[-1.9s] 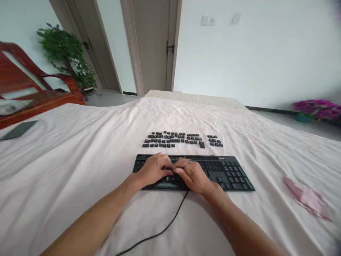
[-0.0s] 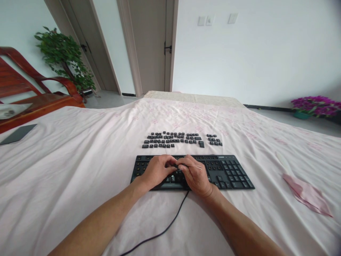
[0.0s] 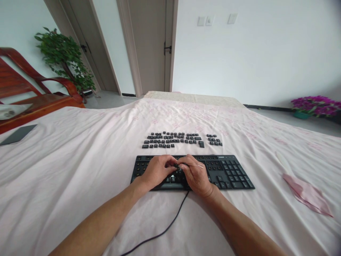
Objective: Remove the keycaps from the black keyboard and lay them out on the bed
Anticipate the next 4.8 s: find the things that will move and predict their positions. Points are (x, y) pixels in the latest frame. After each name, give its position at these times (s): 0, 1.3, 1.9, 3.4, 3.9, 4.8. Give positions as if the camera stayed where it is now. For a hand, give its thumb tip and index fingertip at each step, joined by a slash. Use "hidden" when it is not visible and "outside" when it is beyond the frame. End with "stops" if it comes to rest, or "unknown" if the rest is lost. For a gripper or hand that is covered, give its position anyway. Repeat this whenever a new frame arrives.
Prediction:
wire keycap puller: hidden (204, 150) (208, 154) (201, 159) hidden hidden
black keycap: hidden hidden (171, 153) (177, 146) stops
left hand: (177, 168)/(178, 166) (170, 162)/(170, 160) (172, 156)/(173, 153) (182, 162)/(183, 162) (182, 174)/(180, 173) (185, 171)/(183, 171)
right hand: (181, 164)/(177, 165) (200, 149)/(194, 151) (205, 150)/(199, 154) (196, 160)/(190, 165) (183, 171)/(179, 175) (188, 165)/(183, 169)

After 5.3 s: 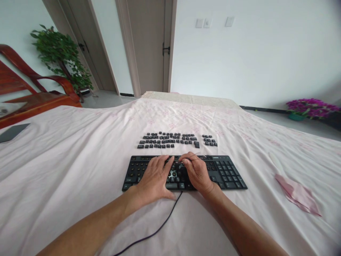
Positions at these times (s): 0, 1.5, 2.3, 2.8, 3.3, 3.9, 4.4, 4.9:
wire keycap puller: (189, 159) (194, 153) (195, 151) (197, 150) (191, 158) hidden hidden hidden
left hand: (178, 198)/(176, 158) (173, 162)/(176, 161) (178, 145)/(178, 145) (178, 145)/(176, 144) (179, 159)/(180, 160) (177, 172)/(178, 170) (180, 171)/(176, 170) (181, 171)/(179, 169)
right hand: (184, 159)/(180, 161) (196, 148)/(189, 152) (197, 148)/(190, 151) (201, 146)/(193, 149) (188, 158)/(181, 163) (179, 166)/(174, 171) (178, 167)/(174, 170) (183, 163)/(179, 166)

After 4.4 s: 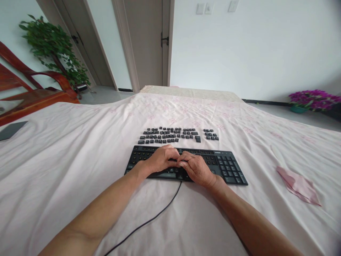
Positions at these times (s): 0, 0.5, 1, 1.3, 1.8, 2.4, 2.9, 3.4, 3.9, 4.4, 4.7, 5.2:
wire keycap puller: hidden hidden (195, 151) (200, 149) (206, 143) (205, 144) (191, 157) (177, 161) stops
black keycap: hidden hidden hidden (180, 161) (179, 147) (180, 142) (180, 138) (180, 138) hidden hidden hidden hidden
left hand: (182, 166)/(178, 164) (182, 166)/(181, 164) (180, 166)/(184, 156) (181, 164)/(183, 161) (180, 149)/(180, 147) (182, 141)/(182, 139) (163, 124)/(162, 126) (137, 126)/(138, 128) (132, 122)/(134, 124) stops
right hand: (180, 162)/(176, 164) (184, 158)/(180, 161) (194, 151)/(188, 154) (203, 145)/(195, 148) (212, 138)/(202, 143) (211, 139)/(202, 143) (187, 154)/(182, 151) (182, 152)/(175, 152) (149, 127)/(148, 125) (148, 126)/(148, 126) (149, 126)/(148, 127) (152, 123)/(151, 123)

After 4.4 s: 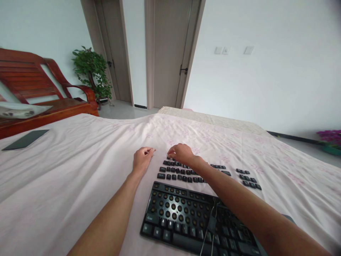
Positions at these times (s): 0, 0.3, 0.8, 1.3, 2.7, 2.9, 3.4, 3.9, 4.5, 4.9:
black keycap: (169, 158) (169, 157) (172, 151) stops
black keycap: hidden hidden (174, 159) (175, 158) (175, 150) stops
black keycap: hidden hidden hidden hidden (178, 160) (178, 160) (178, 160) (178, 159) (179, 150) (178, 151)
right hand: (170, 156)/(169, 154) (170, 156)/(169, 155) (173, 151)/(171, 150) (175, 157)/(174, 155) (177, 149)/(176, 149) (179, 149)/(178, 149) (178, 158)/(178, 158) (178, 157)/(178, 157) (179, 151)/(179, 150) (179, 152)/(179, 149)

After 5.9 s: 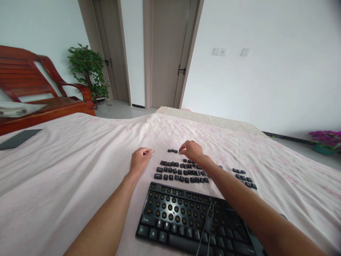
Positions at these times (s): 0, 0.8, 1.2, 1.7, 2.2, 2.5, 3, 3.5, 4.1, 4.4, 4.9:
black keycap: (185, 161) (185, 161) (185, 153) stops
black keycap: hidden hidden (189, 162) (189, 162) (190, 161) (189, 155) stops
black keycap: hidden hidden hidden hidden hidden (194, 163) (194, 163) (194, 162) (193, 158) (192, 155) (192, 154)
right hand: (180, 152)/(181, 151) (185, 161)/(185, 158) (185, 153)/(185, 152) (184, 154)/(184, 152) (189, 162)/(190, 159) (189, 155)/(189, 155) (188, 154)/(188, 153) (194, 162)/(193, 159) (195, 156)/(194, 158) (194, 153)/(193, 154) (199, 155)/(198, 155)

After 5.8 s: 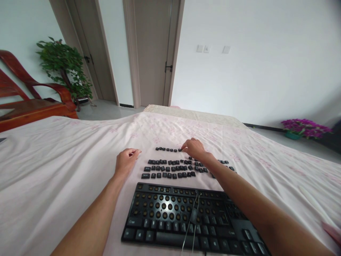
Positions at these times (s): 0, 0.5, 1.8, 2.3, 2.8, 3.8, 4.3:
black keycap: (190, 158) (190, 158) (187, 149) stops
black keycap: hidden hidden (196, 160) (196, 159) (193, 151) stops
right hand: (184, 150)/(182, 150) (189, 150)/(187, 150) (188, 149)/(187, 149) (197, 158)/(197, 156) (195, 151)/(194, 151) (199, 155)/(198, 153) (200, 158)/(199, 158)

